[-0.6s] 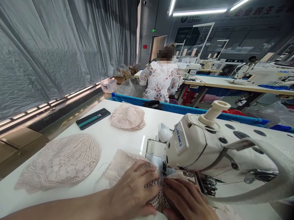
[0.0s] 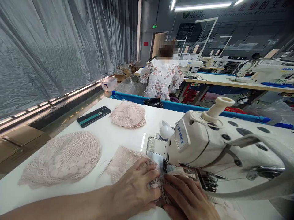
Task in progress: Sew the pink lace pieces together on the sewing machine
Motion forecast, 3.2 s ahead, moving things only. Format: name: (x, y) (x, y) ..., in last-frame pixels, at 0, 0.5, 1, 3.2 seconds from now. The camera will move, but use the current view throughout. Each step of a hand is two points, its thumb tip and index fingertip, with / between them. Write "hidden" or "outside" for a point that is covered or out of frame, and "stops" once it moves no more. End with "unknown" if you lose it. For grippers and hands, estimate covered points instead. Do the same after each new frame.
left hand: (159, 204)/(158, 193) (160, 210)/(157, 194) (160, 209)/(159, 194) (162, 208)/(161, 186)

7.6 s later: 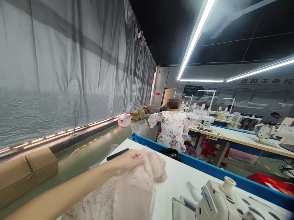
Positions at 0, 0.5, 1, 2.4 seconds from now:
pink lace piece: (136, 183) (153, 162) (153, 162) (142, 161)
left hand: (150, 157)/(141, 163) (169, 161)/(166, 155) (151, 163)/(152, 157) outside/(117, 214)

